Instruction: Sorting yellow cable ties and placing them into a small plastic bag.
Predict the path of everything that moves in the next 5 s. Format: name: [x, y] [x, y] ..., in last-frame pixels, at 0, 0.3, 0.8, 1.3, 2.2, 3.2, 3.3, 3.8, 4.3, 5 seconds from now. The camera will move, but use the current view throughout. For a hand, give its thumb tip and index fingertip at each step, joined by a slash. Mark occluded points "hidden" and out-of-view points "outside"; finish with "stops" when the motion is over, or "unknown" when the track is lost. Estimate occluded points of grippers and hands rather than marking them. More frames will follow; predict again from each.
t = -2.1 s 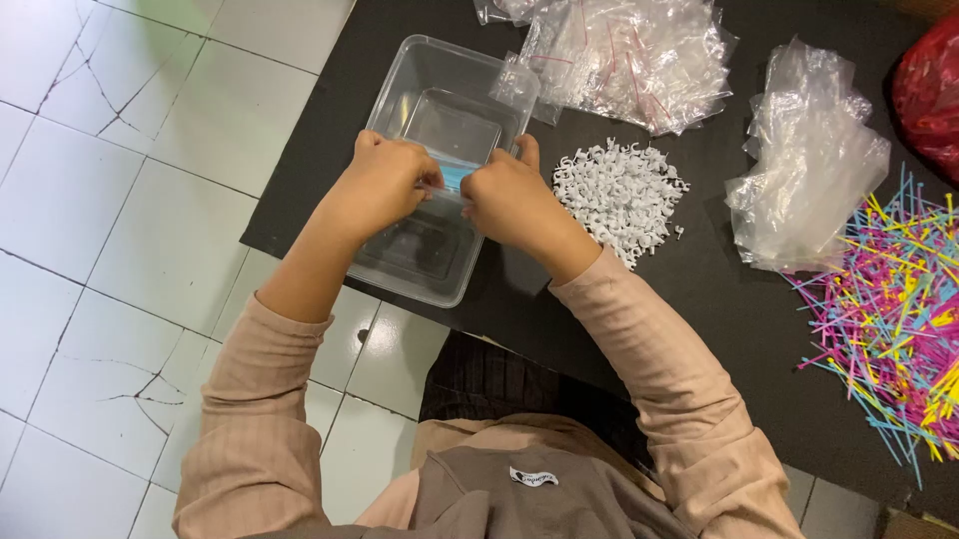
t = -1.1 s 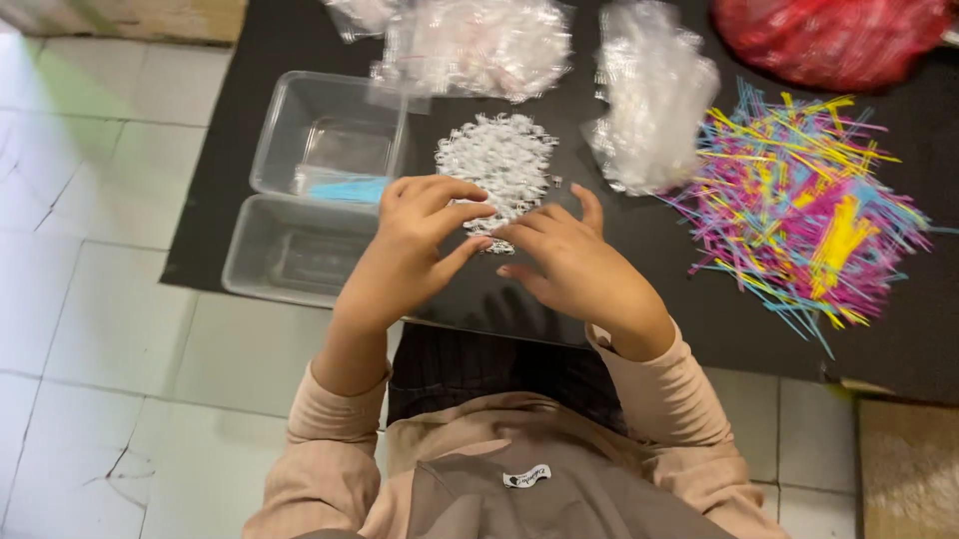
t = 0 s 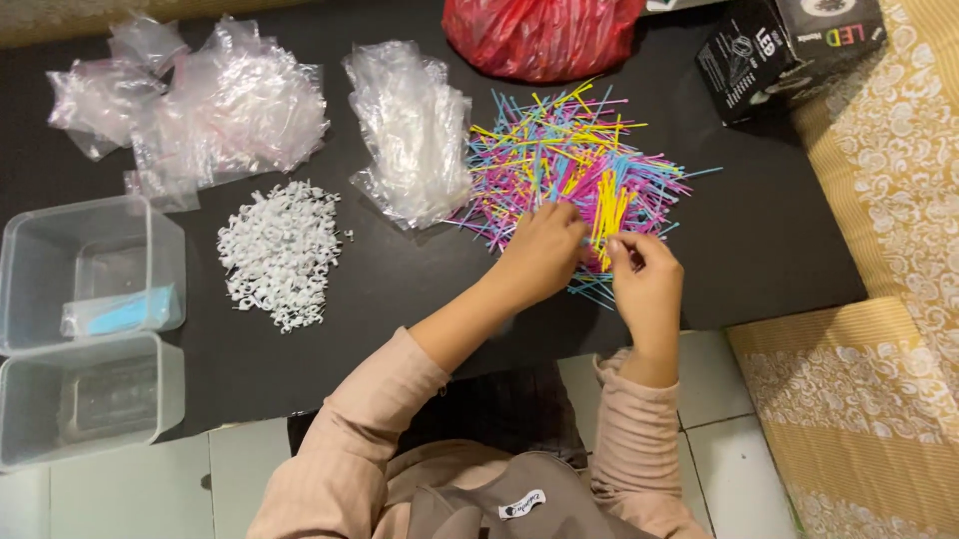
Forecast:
loose bunch of yellow cable ties: [610, 213] [610, 216] [602, 187] [529, 186] [475, 257] [450, 261] stops
yellow cable tie: hidden hidden hidden hidden hidden [428, 267] [431, 286] [445, 349] [455, 341] [455, 341]
left hand: [583, 255]/[585, 237] [600, 228]/[603, 197] [603, 215]/[600, 181] [549, 238]/[540, 192] [441, 281]/[434, 266] [398, 282]/[397, 282] [400, 301]/[402, 300] [435, 352]/[436, 353] [434, 322]/[431, 311] [409, 302]/[406, 301]
right hand: [612, 244]/[610, 237] [617, 224]/[623, 221] [601, 217]/[608, 208] [549, 209]/[544, 196] [527, 241]/[507, 226] [474, 296]/[471, 272] [467, 306]/[467, 280] [463, 343]/[465, 346] [461, 319]/[458, 290] [457, 304]/[455, 266]

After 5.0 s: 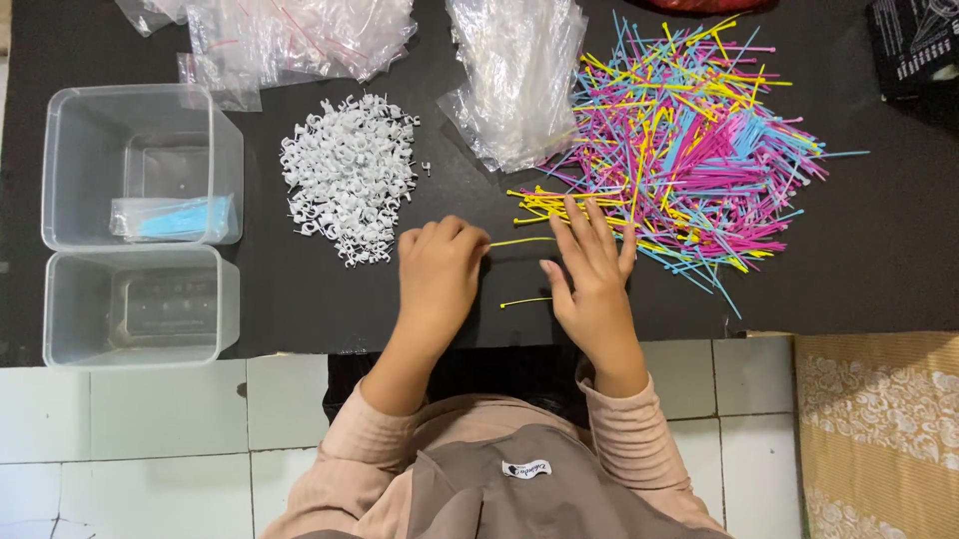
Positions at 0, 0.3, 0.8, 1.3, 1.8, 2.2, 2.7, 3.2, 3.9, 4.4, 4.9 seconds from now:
yellow cable tie: [523, 240] [528, 295] [529, 303] [539, 296] [539, 296] [539, 296] hidden hidden hidden hidden hidden
yellow cable tie: hidden hidden hidden hidden [539, 214] [532, 229] [528, 299] [531, 301] [542, 293] [542, 293] hidden
yellow cable tie: hidden hidden hidden hidden hidden hidden hidden [555, 224] [555, 224] [543, 223] [530, 301]
left hand: [486, 250]/[485, 248] [502, 299]/[506, 297] [502, 305]/[505, 305] [509, 277]/[509, 268] [516, 219]/[516, 210] [507, 227]/[513, 228] [503, 311]/[510, 308] [502, 316]/[502, 298] [518, 230]/[522, 211] [519, 221]/[513, 219] [506, 308]/[506, 305]
right hand: [542, 261]/[549, 219] [544, 295]/[542, 284] [553, 300]/[550, 300] [556, 276]/[554, 267] [547, 239]/[548, 209] [549, 244]/[547, 224] [547, 298]/[546, 300] [541, 307]/[543, 293] [565, 240]/[565, 221] [556, 237]/[555, 217] [548, 298]/[550, 298]

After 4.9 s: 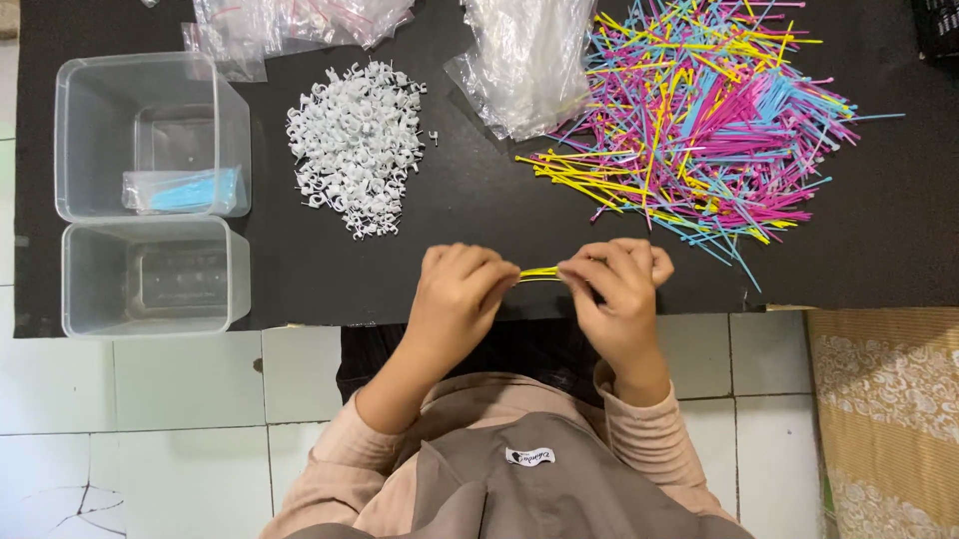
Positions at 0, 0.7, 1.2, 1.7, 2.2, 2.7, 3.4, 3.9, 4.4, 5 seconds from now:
yellow cable tie: hidden hidden hidden [560, 180] [544, 203] [540, 300] [546, 286] hidden hidden hidden
left hand: [514, 279]/[515, 275] [513, 293]/[508, 270] [519, 219]/[516, 198] [538, 184]/[543, 169] [509, 213]/[521, 203] [510, 303]/[518, 300] [515, 295]/[517, 269] [546, 178]/[553, 165] [528, 168]/[533, 153] [509, 184]/[512, 181]
right hand: [558, 268]/[560, 268] [552, 284]/[562, 260] [597, 216]/[604, 197] [563, 194]/[563, 176] [557, 208]/[567, 183] [561, 295]/[565, 295] [554, 287]/[568, 255] [578, 207]/[583, 183] [585, 186]/[591, 187] [570, 185]/[578, 171]

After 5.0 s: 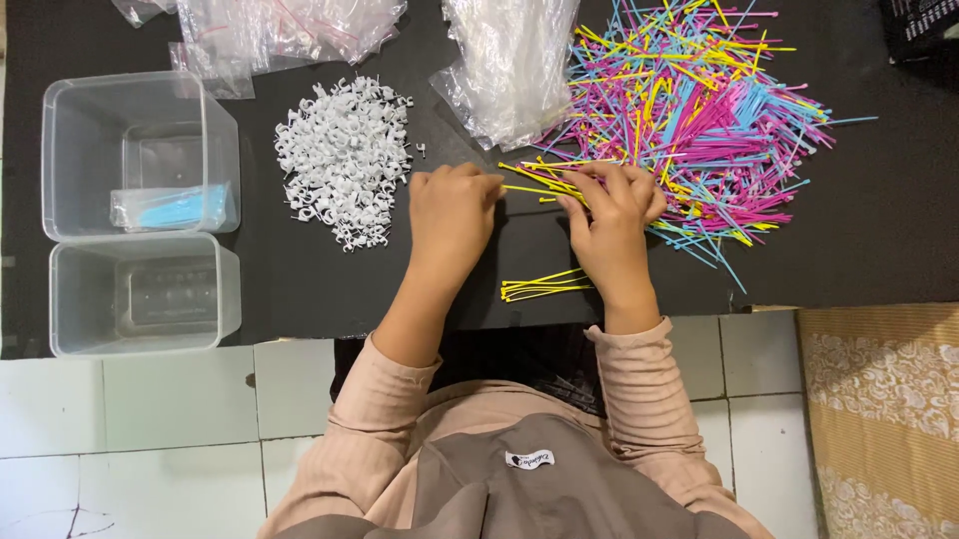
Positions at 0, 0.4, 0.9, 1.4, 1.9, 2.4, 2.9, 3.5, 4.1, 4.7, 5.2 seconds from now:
yellow cable tie: [535, 190] [533, 241] [530, 260] [544, 263] stops
yellow cable tie: hidden [576, 199] [576, 199] [568, 197] [544, 198] [530, 257] [530, 259] [544, 257] stops
yellow cable tie: hidden hidden hidden hidden hidden hidden hidden [545, 177] [543, 183] [536, 180] [526, 211]
left hand: [500, 194]/[503, 191] [510, 250]/[519, 239] [503, 270]/[512, 258] [551, 212]/[549, 197] [508, 200]/[505, 198] [503, 263]/[503, 258] [508, 273]/[508, 267] [521, 177]/[524, 170] [515, 174]/[516, 174] [500, 182]/[488, 168] [485, 221]/[479, 219]
right hand: [559, 194]/[566, 180] [563, 238]/[548, 234] [546, 257]/[547, 257] [588, 214]/[572, 202] [587, 217]/[570, 198] [556, 263]/[548, 255] [549, 265]/[548, 261] [568, 198]/[566, 191] [569, 201]/[564, 194] [567, 204]/[569, 190] [575, 207]/[584, 184]

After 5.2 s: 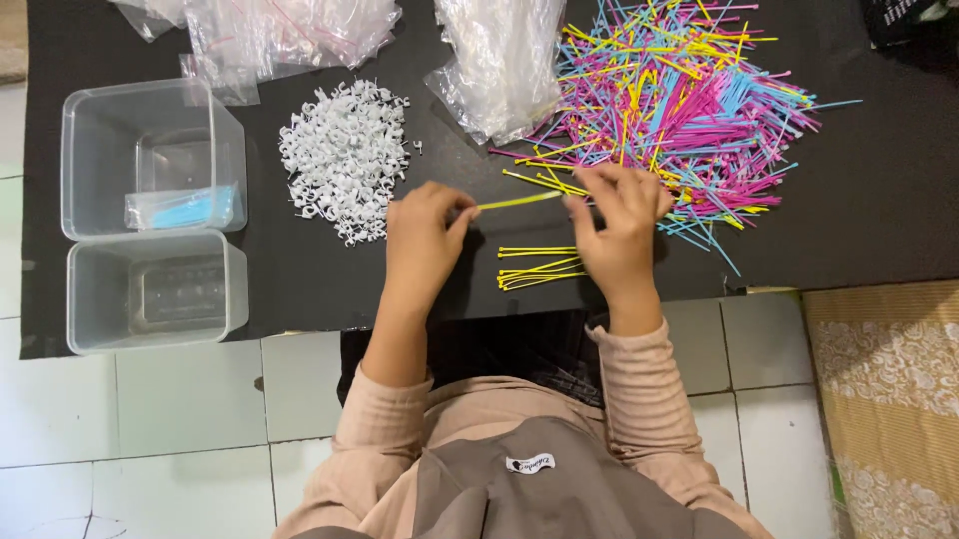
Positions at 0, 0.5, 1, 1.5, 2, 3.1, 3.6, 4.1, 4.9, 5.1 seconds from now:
yellow cable tie: [518, 201] [522, 265] [536, 263] hidden hidden hidden hidden hidden hidden hidden
yellow cable tie: hidden [542, 182] [542, 182] [541, 182] [529, 199] [531, 249] [536, 248] [536, 248] hidden hidden
yellow cable tie: hidden hidden hidden hidden hidden hidden [563, 166] [558, 165] [528, 248] [536, 249]
left hand: [480, 212]/[475, 211] [503, 272]/[504, 266] [511, 228]/[510, 219] [505, 182]/[505, 179] [489, 206]/[492, 194] [505, 258]/[509, 252] [532, 177]/[537, 168] [527, 170]/[530, 170] [513, 270]/[510, 245] [520, 310]/[518, 240]
right hand: [566, 195]/[574, 173] [540, 260]/[540, 260] [561, 223]/[562, 217] [556, 212]/[556, 202] [556, 219]/[555, 209] [548, 254]/[550, 248] [562, 200]/[561, 183] [560, 189]/[564, 177] [544, 263]/[545, 241] [534, 288]/[554, 236]

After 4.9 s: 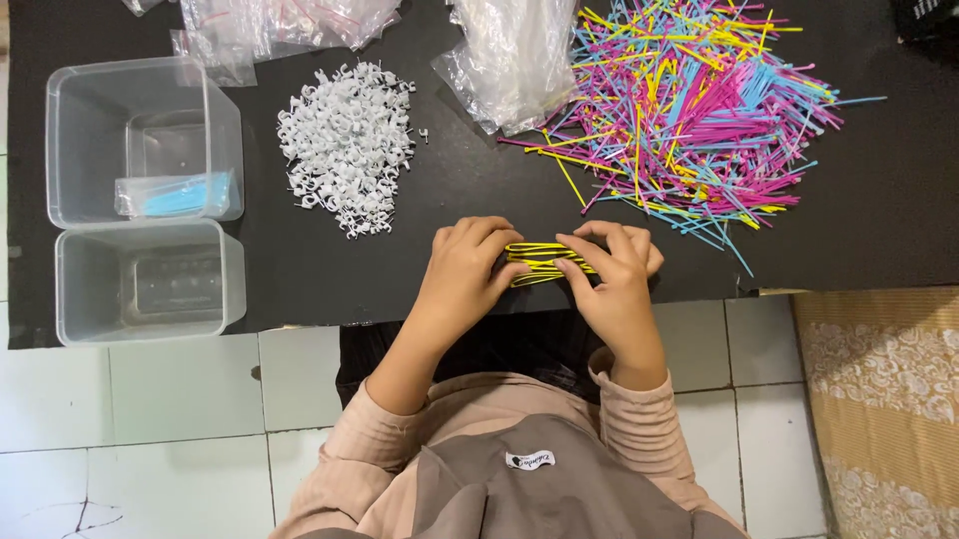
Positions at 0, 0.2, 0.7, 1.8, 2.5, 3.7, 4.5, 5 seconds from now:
yellow cable tie: hidden hidden hidden [632, 137] [561, 198] [550, 235] stops
yellow cable tie: hidden hidden hidden hidden [559, 164] [563, 173] [545, 230] [557, 226]
left hand: [524, 268]/[521, 242] [530, 310]/[530, 237] [529, 292]/[530, 251] [584, 183]/[588, 172] [539, 205]/[544, 197] [534, 158]/[539, 156] [515, 240]/[521, 237] [524, 224]/[528, 221]
right hand: [556, 261]/[558, 239] [544, 287]/[567, 233] [552, 282]/[566, 246] [629, 158]/[640, 157] [569, 200]/[570, 198] [570, 175]/[576, 168] [564, 236]/[562, 235] [585, 215]/[578, 204]

